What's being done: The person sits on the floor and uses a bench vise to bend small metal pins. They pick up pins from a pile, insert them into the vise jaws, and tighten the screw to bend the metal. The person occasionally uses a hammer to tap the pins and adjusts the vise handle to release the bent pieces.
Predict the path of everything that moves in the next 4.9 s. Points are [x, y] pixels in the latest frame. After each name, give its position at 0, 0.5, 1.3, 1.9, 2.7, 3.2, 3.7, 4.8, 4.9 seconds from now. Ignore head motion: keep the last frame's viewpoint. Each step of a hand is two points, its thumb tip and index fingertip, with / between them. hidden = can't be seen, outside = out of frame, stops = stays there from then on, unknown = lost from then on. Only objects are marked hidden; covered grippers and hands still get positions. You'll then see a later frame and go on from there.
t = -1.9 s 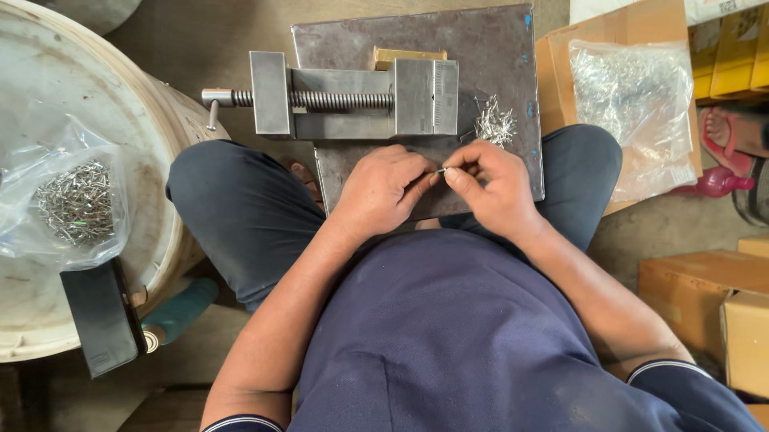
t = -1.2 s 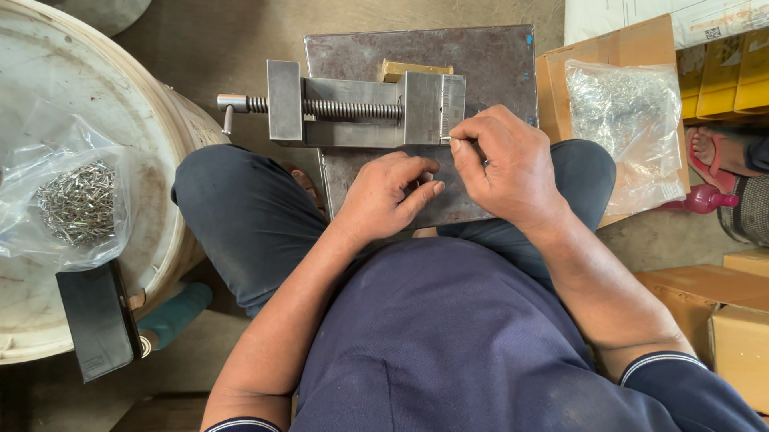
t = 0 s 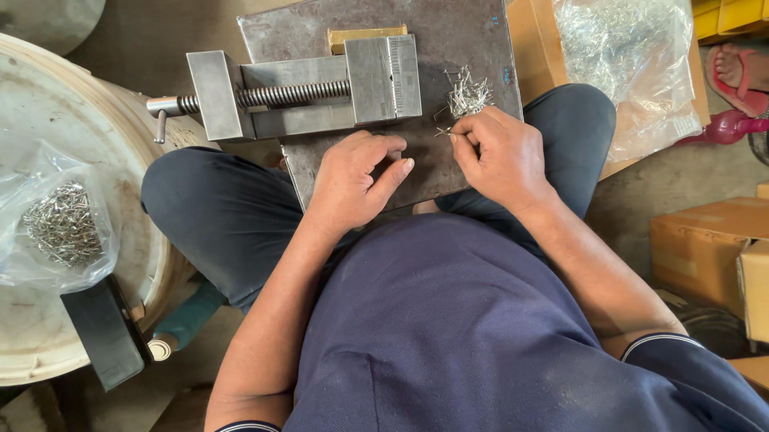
small metal pin: [443, 131] [443, 132] [447, 131] [444, 143] [420, 160] [420, 154] [413, 157] [420, 116] [415, 121]
right hand: [456, 135]/[460, 135] [455, 136]/[453, 129] [453, 137]/[450, 123] [453, 147]/[452, 146] [437, 157]/[437, 160] [432, 152]/[433, 156] [421, 161]/[422, 160] [429, 122]/[439, 122] [430, 120]/[433, 125]

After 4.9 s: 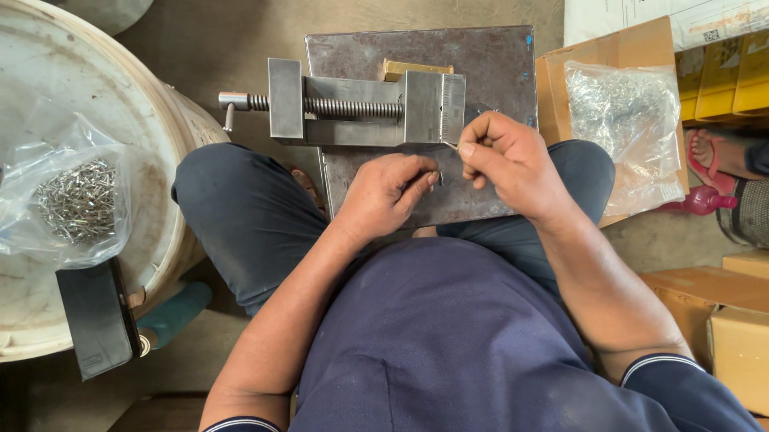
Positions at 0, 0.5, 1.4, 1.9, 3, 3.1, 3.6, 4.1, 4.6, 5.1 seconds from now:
small metal pin: [449, 145] [440, 180] [444, 166] [444, 138] [436, 182] [438, 180] [445, 144] [440, 141] [438, 140] hidden
left hand: [434, 180]/[433, 169] [430, 177]/[429, 174] [431, 180]/[428, 181] [431, 180]/[427, 180] [436, 189]/[425, 183] [437, 191]/[427, 183] [438, 190]/[438, 150] [438, 192]/[439, 150] [436, 192]/[438, 150] [430, 181]/[422, 179]
right hand: [464, 146]/[465, 150] [455, 173]/[456, 182] [451, 165]/[458, 162] [451, 136]/[457, 133] [444, 185]/[445, 181] [443, 184]/[446, 183] [453, 147]/[461, 143] [445, 142]/[452, 137] [442, 142]/[449, 136] [464, 169]/[466, 164]

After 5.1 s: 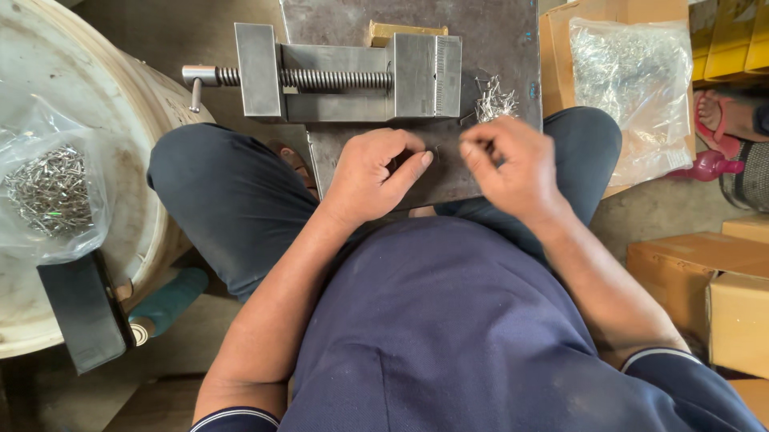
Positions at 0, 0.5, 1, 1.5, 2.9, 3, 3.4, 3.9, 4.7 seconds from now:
small metal pin: [437, 154] [439, 155] [437, 156] [462, 128] hidden hidden hidden hidden hidden
left hand: [427, 159]/[419, 157] [432, 163]/[419, 163] [437, 173]/[421, 169] [442, 173]/[439, 127] [441, 178]/[440, 136] [435, 176]/[432, 140] [250, 181]/[255, 171] [150, 19]/[183, 13] [217, 106]/[204, 70]
right hand: [465, 144]/[466, 138] [444, 156]/[446, 146] [444, 156]/[445, 149] [471, 128]/[480, 125] [483, 152]/[486, 143] [481, 165]/[484, 156] [487, 164]/[489, 154] [494, 158]/[499, 151] [493, 158]/[497, 153]

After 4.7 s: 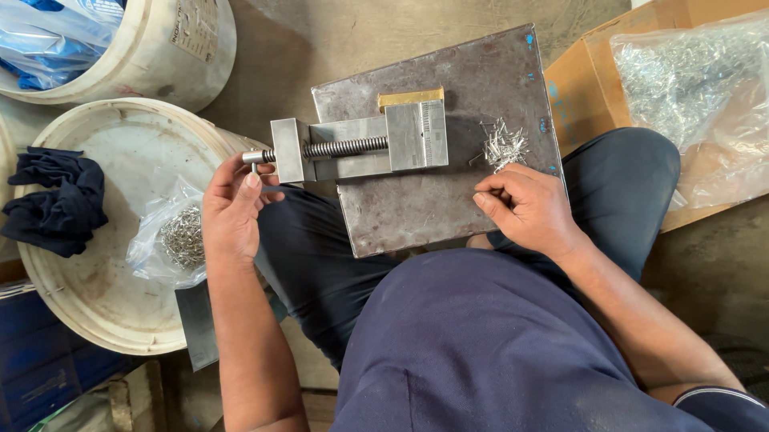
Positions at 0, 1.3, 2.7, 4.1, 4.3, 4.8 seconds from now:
brass hexagonal bar: [411, 97] [411, 97] [435, 67] [448, 68] [489, 48] [478, 66]
left hand: [254, 177]/[250, 153] [256, 122]/[263, 121] [423, 173]/[372, 90] [404, 184]/[400, 97] stops
right hand: [478, 196]/[482, 191] [377, 169]/[369, 103] [400, 53]/[402, 38] outside/[443, 46] outside outside/[483, 13]

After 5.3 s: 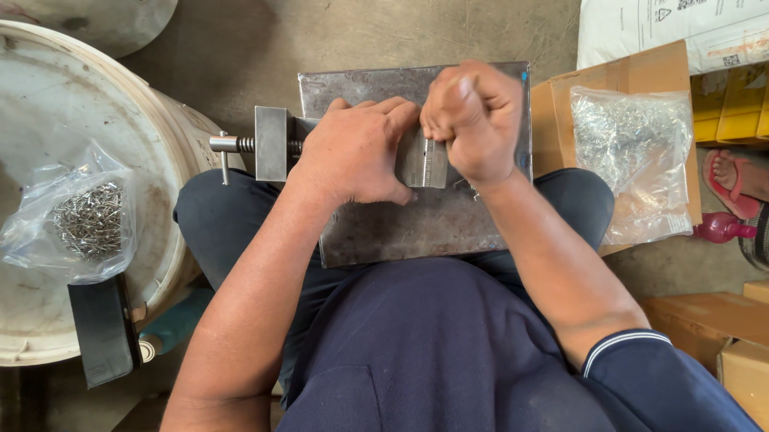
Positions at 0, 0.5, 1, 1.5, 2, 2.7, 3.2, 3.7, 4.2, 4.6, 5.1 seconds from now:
brass hexagonal bar: [449, 114] [453, 129] [451, 140] [453, 165] [465, 186] [460, 168] [535, 188] [531, 190] [463, 168] [468, 163] [467, 127]
left hand: [403, 203]/[411, 120] [397, 197]/[410, 122] [397, 198]/[417, 119] [400, 197]/[417, 118] [404, 200]/[418, 113] [402, 197]/[424, 116] [445, 169]/[431, 60] [408, 150]/[406, 65] [346, 130]/[361, 65] [342, 119]/[360, 58] [347, 112]/[367, 57]
right hand: [465, 81]/[454, 112] [460, 98]/[451, 141] [458, 113]/[456, 154] [467, 147]/[461, 182] [491, 181]/[472, 206] [463, 152]/[457, 179] [584, 145]/[540, 182] [559, 159]/[515, 195] [460, 152]/[459, 172] [483, 146]/[465, 172] [480, 94]/[466, 137]

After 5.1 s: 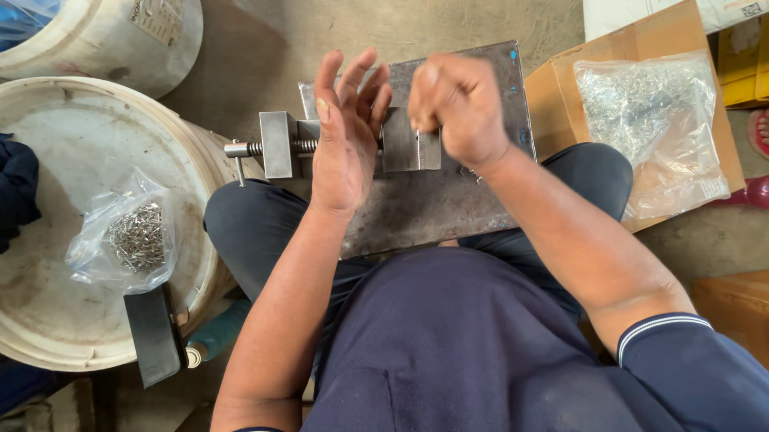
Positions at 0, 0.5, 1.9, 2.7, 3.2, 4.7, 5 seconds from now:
brass hexagonal bar: [430, 102] [442, 74] [439, 51] [405, 86] [392, 100] stops
left hand: [320, 104]/[338, 57] [318, 102]/[339, 59] [339, 120]/[339, 63] [166, 185]/[175, 174] [170, 140]/[193, 109] [218, 111]/[228, 116] [234, 105]/[243, 111]
right hand: [432, 67]/[435, 114] [446, 43]/[445, 91] outside/[446, 40] [369, 93]/[380, 83] [362, 121]/[373, 112] [462, 148]/[460, 121] [463, 143]/[443, 107]

